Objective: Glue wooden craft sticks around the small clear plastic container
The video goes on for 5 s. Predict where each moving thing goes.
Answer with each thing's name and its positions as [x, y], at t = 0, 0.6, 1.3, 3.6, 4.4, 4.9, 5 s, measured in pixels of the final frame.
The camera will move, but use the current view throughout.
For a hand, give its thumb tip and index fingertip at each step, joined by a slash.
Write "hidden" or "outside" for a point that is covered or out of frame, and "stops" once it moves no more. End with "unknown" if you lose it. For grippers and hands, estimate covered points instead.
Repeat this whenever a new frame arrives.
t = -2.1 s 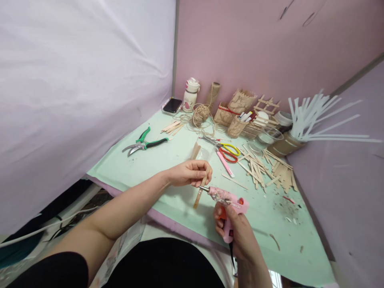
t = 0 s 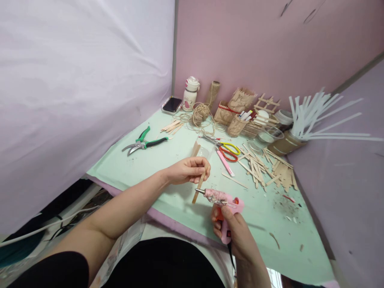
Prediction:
pink hot glue gun: [227, 203] [231, 203] [229, 204] [236, 205] [235, 206] [254, 202] [249, 196]
wooden craft stick: [199, 187] [199, 184] [199, 184] [206, 182] [210, 185] [201, 175] [207, 185]
left hand: [207, 171]/[206, 173] [206, 166]/[205, 170] [206, 166]/[205, 170] [211, 170]/[209, 173] [211, 169]/[208, 172] [197, 159]/[200, 163] [202, 167]/[205, 171]
right hand: [222, 205]/[215, 218] [226, 205]/[219, 216] [223, 205]/[216, 217] [223, 207]/[221, 207] [223, 210]/[221, 201] [241, 202]/[236, 209] [229, 196]/[229, 200]

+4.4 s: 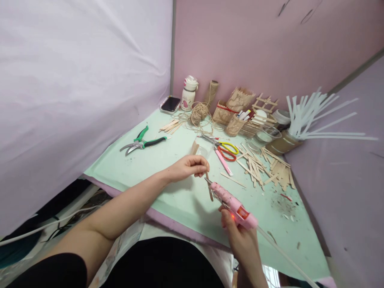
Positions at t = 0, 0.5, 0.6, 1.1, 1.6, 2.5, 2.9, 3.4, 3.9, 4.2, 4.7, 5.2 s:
pink hot glue gun: [233, 206] [253, 202] [248, 196] [229, 193] [229, 195] [228, 199] [227, 199] [228, 199] [225, 205] [226, 204] stops
wooden craft stick: [209, 186] [200, 175] [206, 186] [211, 189] [205, 180] [196, 193] [196, 192] [196, 194] [195, 185] [194, 186] [194, 190] [194, 193]
left hand: [210, 170]/[207, 172] [196, 160]/[199, 163] [201, 167]/[204, 171] [213, 179]/[212, 183] [207, 164]/[205, 166] [204, 172]/[202, 176] [203, 172]/[202, 176] [203, 174]/[202, 178] [200, 166]/[200, 169] [199, 166]/[199, 170] [201, 171]/[200, 175] [202, 174]/[202, 178]
right hand: [222, 210]/[220, 202] [240, 202]/[235, 209] [228, 196]/[228, 200] [212, 193]/[218, 191] unknown

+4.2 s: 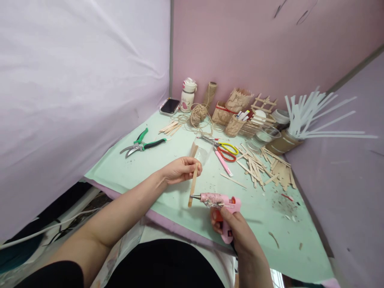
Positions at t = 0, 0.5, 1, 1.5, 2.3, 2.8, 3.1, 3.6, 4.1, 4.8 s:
pink hot glue gun: [225, 204] [225, 202] [226, 202] [224, 203] [224, 206] [226, 207] [226, 206] [226, 203] [234, 209] [228, 207]
wooden craft stick: [193, 186] [193, 190] [193, 193] [192, 183] [192, 177] [193, 178] [193, 178] [193, 190] [196, 187] [197, 187]
left hand: [198, 167]/[198, 170] [199, 172]/[199, 176] [200, 174]/[201, 178] [196, 164]/[198, 168] [195, 159]/[195, 162] [196, 157]/[194, 162] [197, 160]/[195, 164] [200, 170]/[199, 174] [202, 170]/[201, 171] [202, 172]/[202, 171]
right hand: [220, 206]/[216, 220] [220, 204]/[215, 218] [221, 203]/[215, 216] [218, 206]/[214, 222] [219, 208]/[216, 223] [222, 210]/[217, 225] [222, 208]/[217, 224] [220, 205]/[215, 218] [225, 214]/[218, 212] [218, 210]/[212, 197]

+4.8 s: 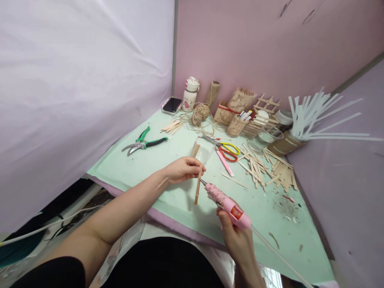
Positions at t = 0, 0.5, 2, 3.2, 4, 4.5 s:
pink hot glue gun: [229, 206] [229, 207] [225, 210] [240, 209] [251, 199] [258, 194]
wooden craft stick: [198, 186] [197, 186] [198, 178] [196, 167] [196, 159] [202, 153]
left hand: [203, 171]/[204, 171] [204, 171]/[203, 170] [203, 164]/[201, 164] [195, 151]/[194, 152] [201, 153]/[201, 152] [201, 154]/[205, 154]
right hand: [219, 210]/[213, 196] [218, 209]/[212, 195] [215, 212]/[209, 194] [232, 210]/[231, 208] [248, 192]/[252, 185] [202, 151]/[203, 155]

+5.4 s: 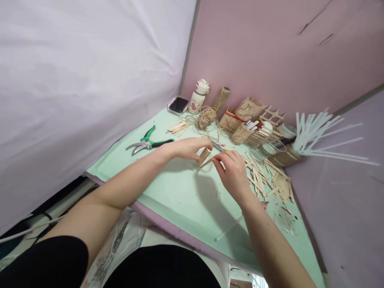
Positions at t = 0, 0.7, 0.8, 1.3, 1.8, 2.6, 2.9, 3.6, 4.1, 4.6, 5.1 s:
left hand: [200, 160]/[211, 153] [199, 160]/[210, 155] [199, 159]/[210, 155] [199, 159]/[209, 155] [201, 159]/[209, 155] [204, 160]/[208, 156] [205, 159]/[206, 158] [206, 160]/[203, 156] [203, 159]/[213, 157] [205, 160]/[203, 158] [204, 159]/[204, 159]
right hand: [213, 159]/[214, 162] [213, 158]/[213, 162] [213, 158]/[213, 162] [214, 157]/[213, 162] [213, 156]/[214, 161] [213, 154]/[214, 159] [213, 154]/[214, 159] [210, 157]/[215, 149] [204, 162]/[211, 147] [206, 161]/[213, 148] [207, 160]/[211, 155]

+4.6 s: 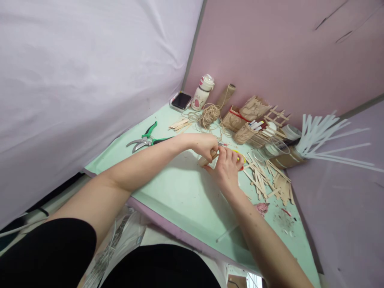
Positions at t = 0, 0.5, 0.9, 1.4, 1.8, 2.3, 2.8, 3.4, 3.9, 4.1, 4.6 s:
wooden craft stick: [208, 162] [207, 161] [207, 161] [208, 162] [207, 162] [208, 159] [210, 154] [224, 139] [227, 144] [227, 149] [231, 154]
small clear plastic container with sticks glued on: [208, 160] [207, 160] [207, 160] [208, 160] [208, 160] [210, 159] [212, 155] [223, 147] [226, 151] [229, 153] [235, 156]
left hand: [208, 160]/[206, 158] [208, 158]/[207, 159] [207, 162]/[207, 158] [206, 161]/[212, 156] [207, 160]/[212, 156] [204, 155]/[207, 157] [209, 152]/[207, 148] [219, 143]/[222, 136] [222, 158]/[229, 141] [221, 162]/[231, 141] [225, 167]/[233, 142]
right hand: [209, 160]/[217, 147] [210, 160]/[215, 155] [213, 157]/[216, 158] [212, 157]/[213, 157] [213, 157]/[214, 159] [219, 158]/[217, 153] [221, 153]/[219, 156] [237, 142]/[237, 148] [243, 152]/[242, 159] [239, 157]/[241, 159] [235, 160]/[236, 161]

